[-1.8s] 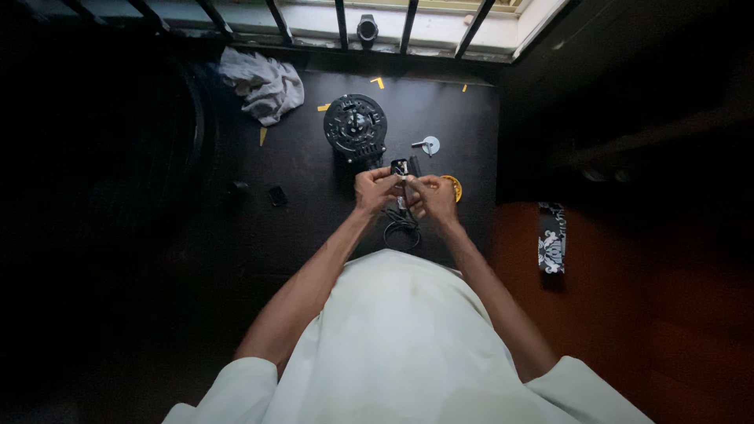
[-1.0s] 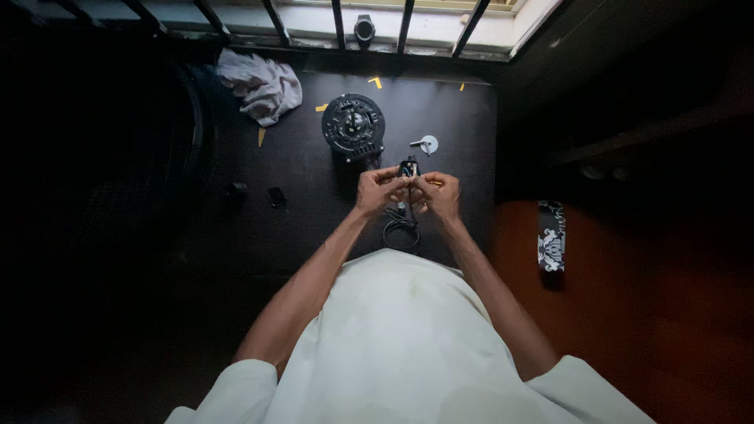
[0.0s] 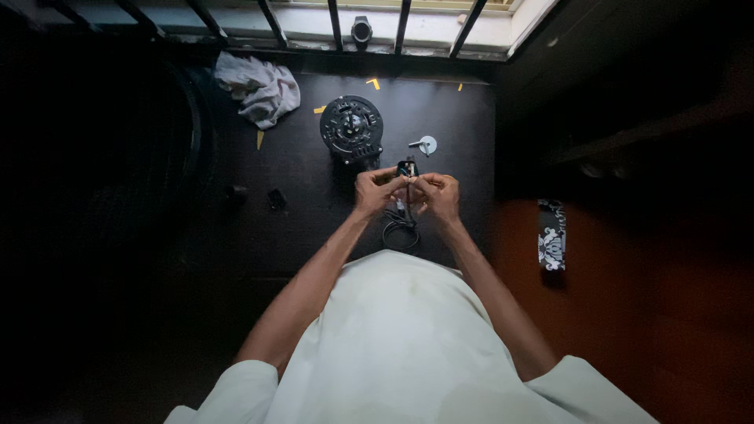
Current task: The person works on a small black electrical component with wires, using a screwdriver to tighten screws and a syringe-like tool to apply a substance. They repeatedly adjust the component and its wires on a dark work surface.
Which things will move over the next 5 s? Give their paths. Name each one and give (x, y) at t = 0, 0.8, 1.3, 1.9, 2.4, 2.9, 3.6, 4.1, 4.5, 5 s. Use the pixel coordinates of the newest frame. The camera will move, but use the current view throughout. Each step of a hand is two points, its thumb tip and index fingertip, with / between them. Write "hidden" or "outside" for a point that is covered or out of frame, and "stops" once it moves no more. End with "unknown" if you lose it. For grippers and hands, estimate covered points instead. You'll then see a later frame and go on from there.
right hand: (414, 179)/(413, 182) (458, 187)/(459, 183) (454, 193)/(453, 195) (458, 194)/(458, 196) (459, 198)/(459, 201) (444, 188)/(448, 183) (429, 172)/(423, 175) (424, 174)/(420, 180) stops

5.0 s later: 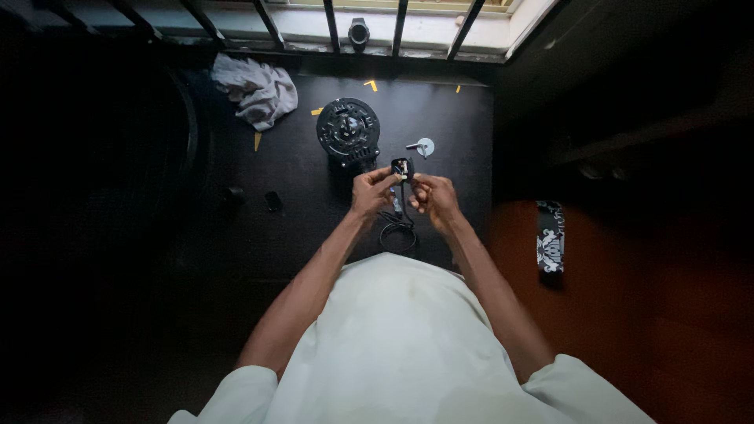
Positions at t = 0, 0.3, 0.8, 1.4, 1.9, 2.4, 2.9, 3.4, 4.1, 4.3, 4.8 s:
small black electrical switch box with cord: (401, 168) (401, 169) (401, 168) (394, 167) (374, 163) (361, 163) (364, 164) (367, 164) (365, 163) (372, 167) (365, 169)
black-handled screwdriver: (420, 180) (420, 180) (420, 180) (420, 180) (420, 180) (409, 179) (407, 155) (399, 156) (403, 159) (407, 162) (404, 167)
left hand: (400, 177)/(401, 171) (400, 178)/(402, 173) (401, 175)/(402, 170) (393, 173)/(394, 170) (368, 171)/(376, 169) (354, 175)/(362, 163) (357, 184)/(367, 164) (360, 180)/(371, 161) (360, 178)/(372, 158) (365, 175)/(376, 162) (356, 183)/(370, 165)
right hand: (418, 173)/(411, 183) (408, 175)/(408, 183) (409, 176)/(408, 186) (401, 176)/(398, 182) (407, 172)/(404, 174) (411, 181)/(421, 172) (421, 152)/(416, 154) (410, 152)/(408, 148) (411, 156)/(412, 149) (416, 160)/(427, 143) (423, 157)/(417, 142)

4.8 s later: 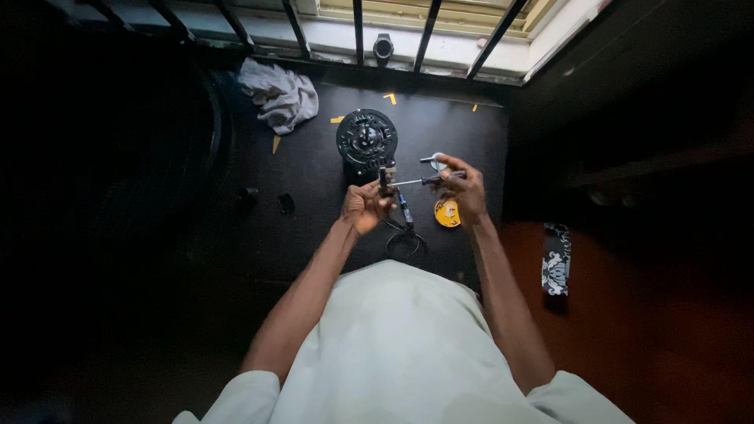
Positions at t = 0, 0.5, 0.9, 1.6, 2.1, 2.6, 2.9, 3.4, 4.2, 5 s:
small black electrical switch box with cord: (385, 180) (387, 182) (384, 181) (384, 179) (390, 174) (394, 174) (396, 176) (425, 181) (417, 179) (417, 180)
black-handled screwdriver: (429, 180) (429, 180) (428, 181) (431, 178) (444, 176) (431, 199) stops
left hand: (375, 192)/(390, 177) (378, 190)/(390, 179) (377, 189)/(388, 178) (378, 187)/(390, 175) (386, 182)/(394, 175) (390, 181)/(396, 177) (391, 185)/(399, 179) (420, 192)/(423, 185) (411, 190)/(413, 184) (409, 189)/(409, 178)
right hand: (444, 172)/(438, 158) (441, 171)/(441, 153) (434, 163)/(430, 164) (435, 163)/(432, 165) (460, 166)/(449, 176) (425, 196)/(434, 201) (429, 192)/(439, 188) (476, 213)/(475, 218) (457, 214)/(458, 211) (435, 177)/(430, 180)

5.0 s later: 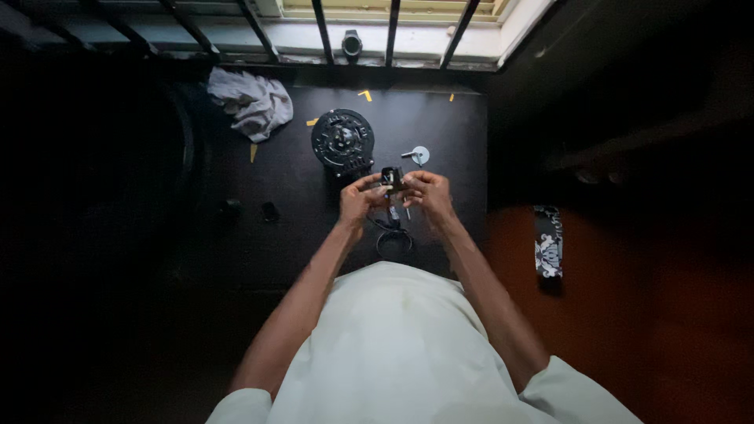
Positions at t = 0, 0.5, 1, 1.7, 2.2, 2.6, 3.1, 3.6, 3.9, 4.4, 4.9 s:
small black electrical switch box with cord: (390, 179) (391, 180) (386, 180) (390, 181) (389, 178) (389, 180) (390, 181) (390, 184) (387, 182) (371, 182) (369, 182)
black-handled screwdriver: (405, 197) (405, 197) (405, 197) hidden hidden hidden hidden hidden hidden (402, 191) (415, 175)
left hand: (384, 188)/(383, 177) (385, 177)/(386, 178) (377, 176)/(387, 174) (380, 178)/(385, 174) (381, 176)/(384, 171) (381, 178)/(386, 173) (383, 181)/(385, 175) (387, 183)/(389, 177) (380, 179)/(385, 179) (360, 176)/(374, 184) (358, 173)/(373, 182)
right hand: (408, 175)/(403, 178) (401, 178)/(399, 177) (399, 181)/(397, 181) (400, 184)/(399, 181) (400, 183)/(398, 185) (399, 184)/(398, 185) (400, 188)/(398, 187) (399, 191)/(394, 189) (403, 186)/(397, 189) (401, 198)/(412, 194) (409, 178)/(409, 175)

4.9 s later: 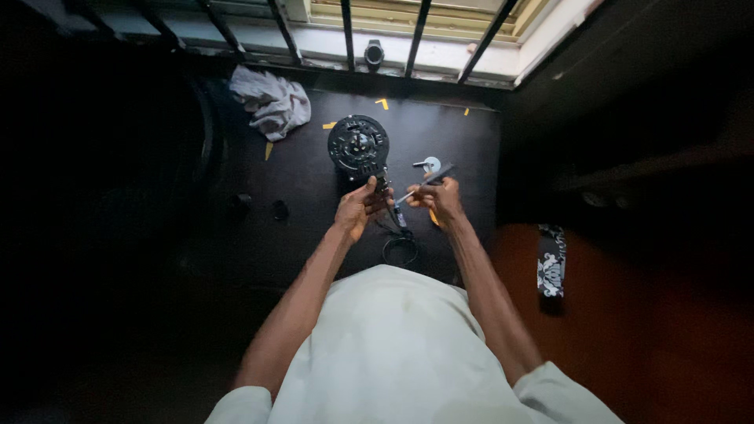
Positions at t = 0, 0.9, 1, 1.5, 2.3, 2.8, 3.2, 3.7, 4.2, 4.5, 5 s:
right hand: (420, 187)/(420, 183) (422, 176)/(430, 169) (422, 176)/(430, 169) (425, 178)/(427, 172) (438, 175)/(438, 170) (434, 179)/(434, 166) (432, 177)/(435, 167) (433, 177)/(432, 170) (433, 179)/(435, 170) (430, 186)/(432, 170) (426, 188)/(426, 185)

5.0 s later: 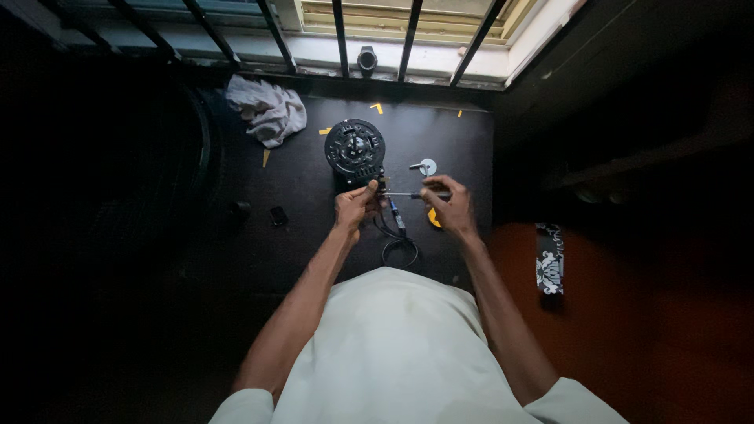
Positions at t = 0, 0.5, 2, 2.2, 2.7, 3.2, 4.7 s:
black-handled screwdriver: (422, 196) (410, 204) (396, 215) stops
right hand: (424, 190)/(423, 187) (407, 208)/(411, 201) (395, 215)/(388, 200) (396, 211)/(389, 211) (396, 226)/(389, 204) (394, 218)/(388, 205) (393, 217)/(389, 208)

